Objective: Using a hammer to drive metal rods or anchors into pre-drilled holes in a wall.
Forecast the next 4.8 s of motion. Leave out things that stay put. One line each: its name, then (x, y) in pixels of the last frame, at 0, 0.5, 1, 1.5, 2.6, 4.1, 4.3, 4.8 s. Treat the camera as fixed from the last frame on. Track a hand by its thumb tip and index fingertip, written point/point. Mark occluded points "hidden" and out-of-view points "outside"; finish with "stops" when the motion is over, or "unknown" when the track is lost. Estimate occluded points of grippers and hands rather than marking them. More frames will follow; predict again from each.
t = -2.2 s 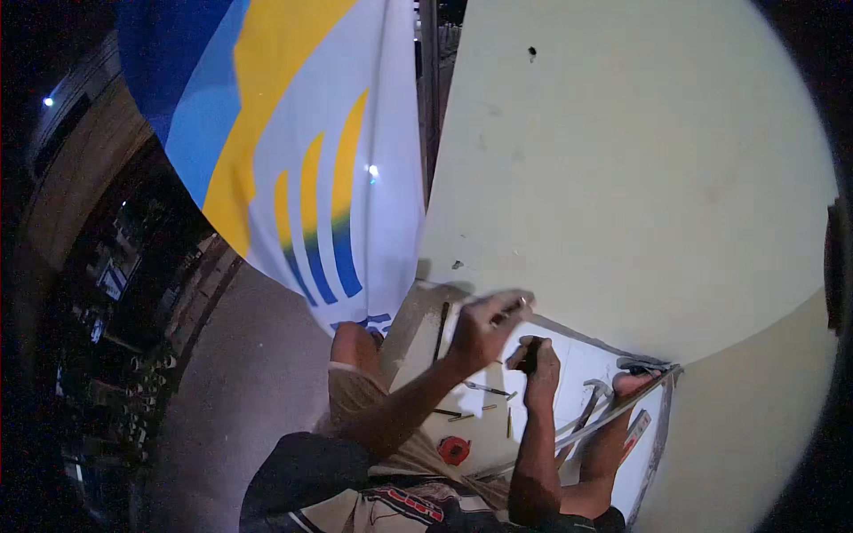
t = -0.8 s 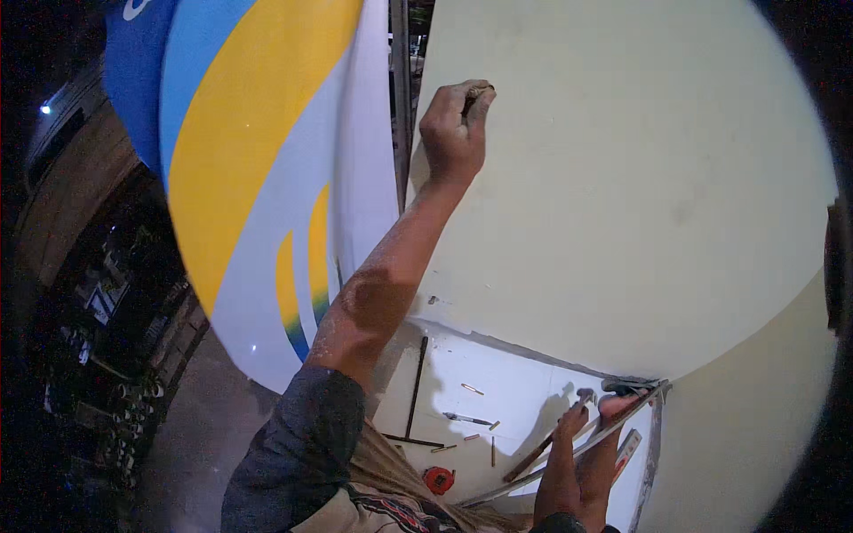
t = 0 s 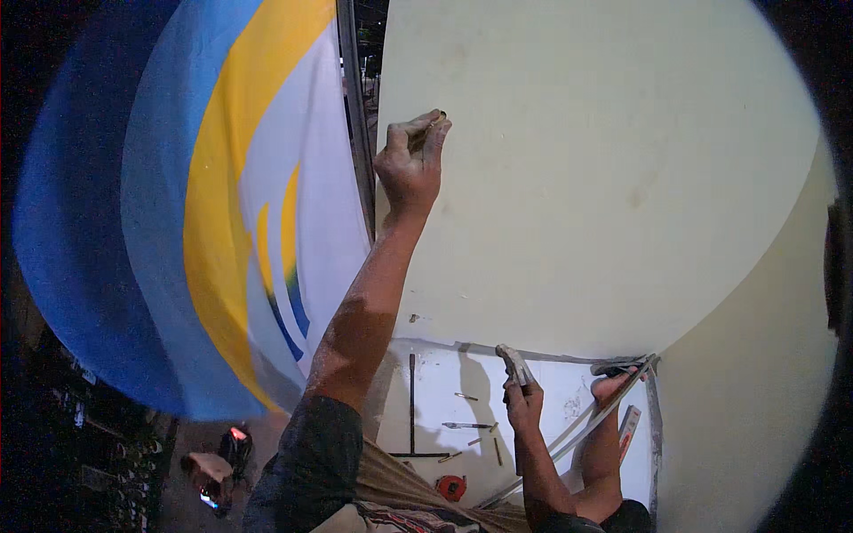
claw hammer with wooden handle: (517, 400) (520, 410) (522, 413) (527, 401) (524, 237) (522, 210) (505, 196) (498, 181)
left hand: (443, 126)/(427, 120) (443, 128)/(418, 118) (455, 132)/(433, 117) (452, 126)/(434, 119) (458, 117)/(443, 113) (454, 127)/(432, 114) (451, 131)/(436, 115) (446, 135)/(440, 121)
right hand: (510, 382)/(507, 376) (516, 388)/(513, 382) (515, 388)/(515, 383) (512, 375)/(515, 360) (518, 234)/(498, 180) (506, 208)/(491, 161) (495, 198)/(470, 156) (477, 186)/(457, 138)

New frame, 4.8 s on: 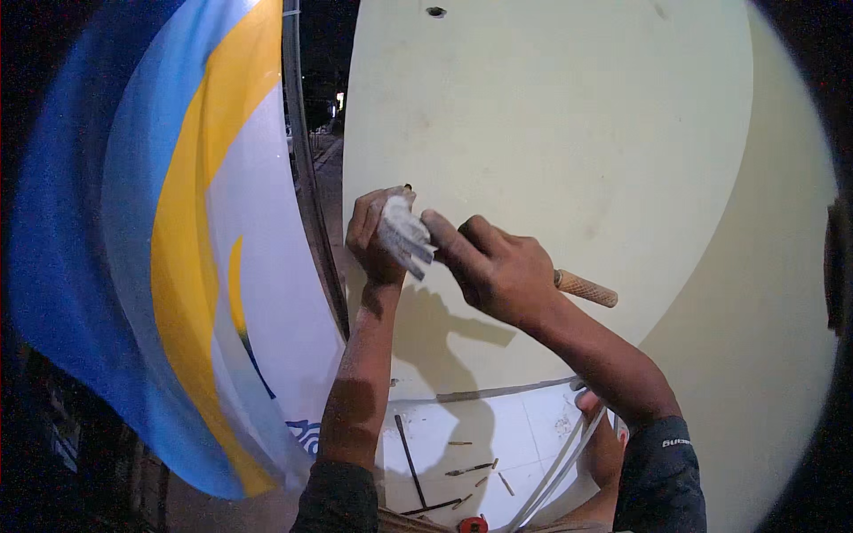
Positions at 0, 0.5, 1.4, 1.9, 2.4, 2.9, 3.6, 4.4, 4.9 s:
claw hammer with wooden handle: (493, 260) (493, 257) (496, 259) (495, 267) (494, 260) (509, 284) (530, 290) (532, 249) (537, 328)
left hand: (409, 208)/(403, 195) (404, 205)/(398, 195) (398, 205)/(385, 186) (400, 206)/(372, 184) (400, 205)/(377, 184) (401, 206)/(376, 187) (400, 204)/(378, 184) (387, 205)/(375, 184) (397, 193)/(379, 187)
right hand: (452, 257)/(432, 216) (441, 259)/(426, 215) (442, 258)/(427, 215) (441, 264)/(422, 222) (432, 275)/(411, 227) (440, 275)/(423, 227) (459, 282)/(458, 240) (434, 258)/(421, 211) (482, 328)/(481, 290)

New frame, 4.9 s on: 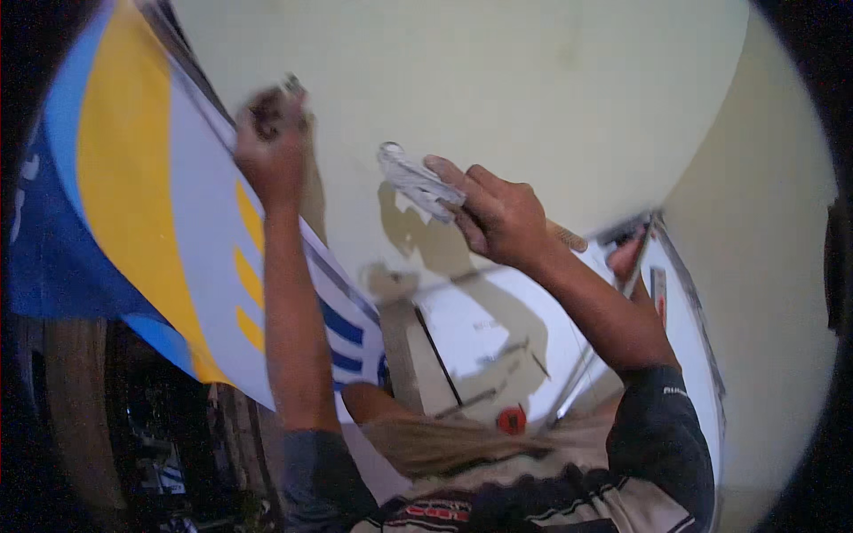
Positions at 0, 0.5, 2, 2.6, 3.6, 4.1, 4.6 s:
claw hammer with wooden handle: (486, 211) (544, 298) (538, 308) stops
T-handle socket wrench: (439, 357) (439, 357) (450, 337) (468, 317) (457, 322) (325, 243) (288, 223)
left hand: (296, 94)/(280, 97) (286, 84)/(278, 78) (305, 94)/(292, 89) (296, 97)/(284, 92) (296, 95)/(285, 89) (235, 368)/(283, 311) (289, 414)/(275, 343)
right hand: (452, 208)/(432, 164) (502, 313)/(499, 303) (446, 356)/(456, 353) (465, 339)/(460, 345) (458, 335)/(448, 350) (322, 248)/(306, 281) (278, 227)/(261, 255)

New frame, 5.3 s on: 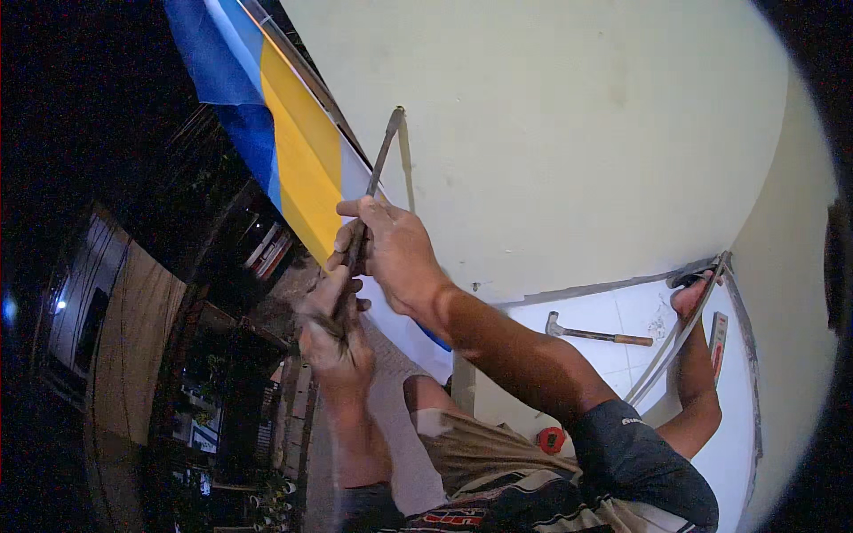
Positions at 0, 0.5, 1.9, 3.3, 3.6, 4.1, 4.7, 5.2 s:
T-handle socket wrench: (368, 200) (351, 191) (346, 185) (350, 186) (326, 212) (352, 184) (347, 167) (344, 194)
left hand: (343, 292)/(331, 262) (303, 277)/(283, 245) (278, 267)/(246, 228) (330, 257)/(338, 218) (324, 292)/(366, 256) (334, 310)/(350, 291) (348, 380)/(282, 287) (147, 207)/(172, 170)
right hand: (362, 201)/(341, 214) (296, 328)/(303, 298) (347, 345)/(352, 310) (300, 419)/(295, 376) (190, 291)/(243, 285) (216, 268)/(261, 274) (172, 214)/(211, 214) (346, 344)/(352, 330)

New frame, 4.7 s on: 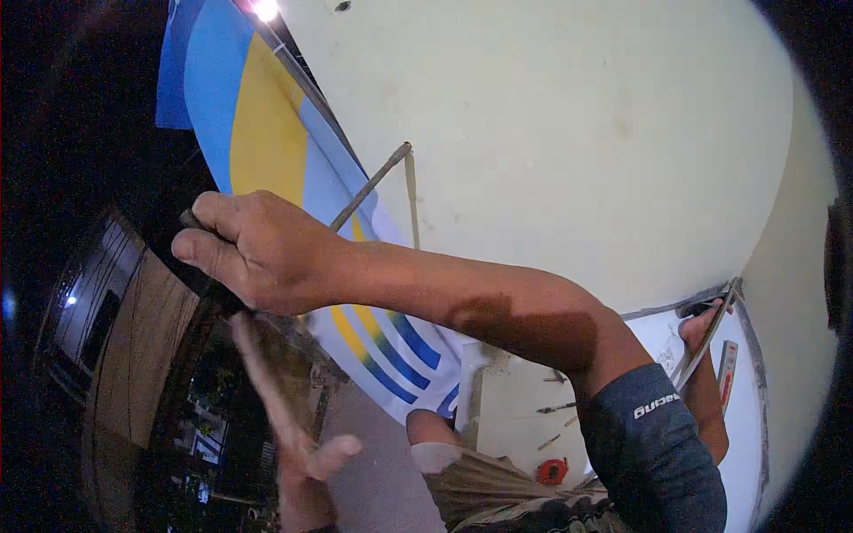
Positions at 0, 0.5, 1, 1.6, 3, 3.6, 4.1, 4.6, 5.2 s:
T-handle socket wrench: (349, 211) (347, 236) (363, 281) (362, 196) (325, 247) (389, 184) (299, 330) (295, 395) (279, 496)
left hand: (344, 418)/(283, 328) (157, 237)/(182, 201) (415, 244)/(430, 207) (383, 362)/(399, 332) (183, 175)/(205, 143) (465, 268)/(497, 190) (478, 417)/(436, 421) (510, 481)/(487, 483) (269, 497)/(238, 433)
right hand: (179, 250)/(217, 251) (346, 381)/(352, 369) (359, 337)/(362, 317) (296, 350)/(299, 338) (324, 403)/(318, 349) (242, 379)/(248, 337) (260, 442)/(266, 409) (297, 434)/(257, 391) (161, 455)/(144, 424)

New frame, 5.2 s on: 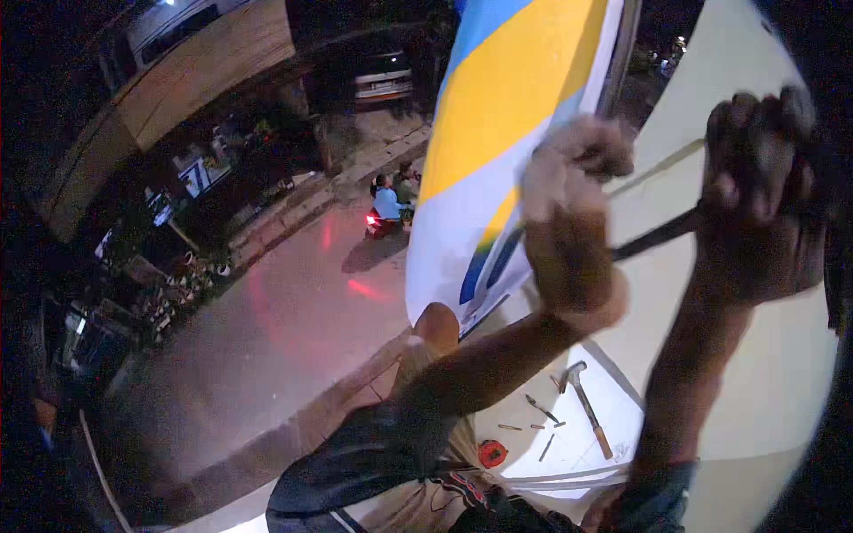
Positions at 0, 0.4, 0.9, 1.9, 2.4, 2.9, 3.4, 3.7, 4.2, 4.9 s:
T-handle socket wrench: (646, 240) (727, 196) (763, 183) (711, 141) (713, 139) (752, 138) (706, 144) (678, 158) (747, 190) (706, 158)

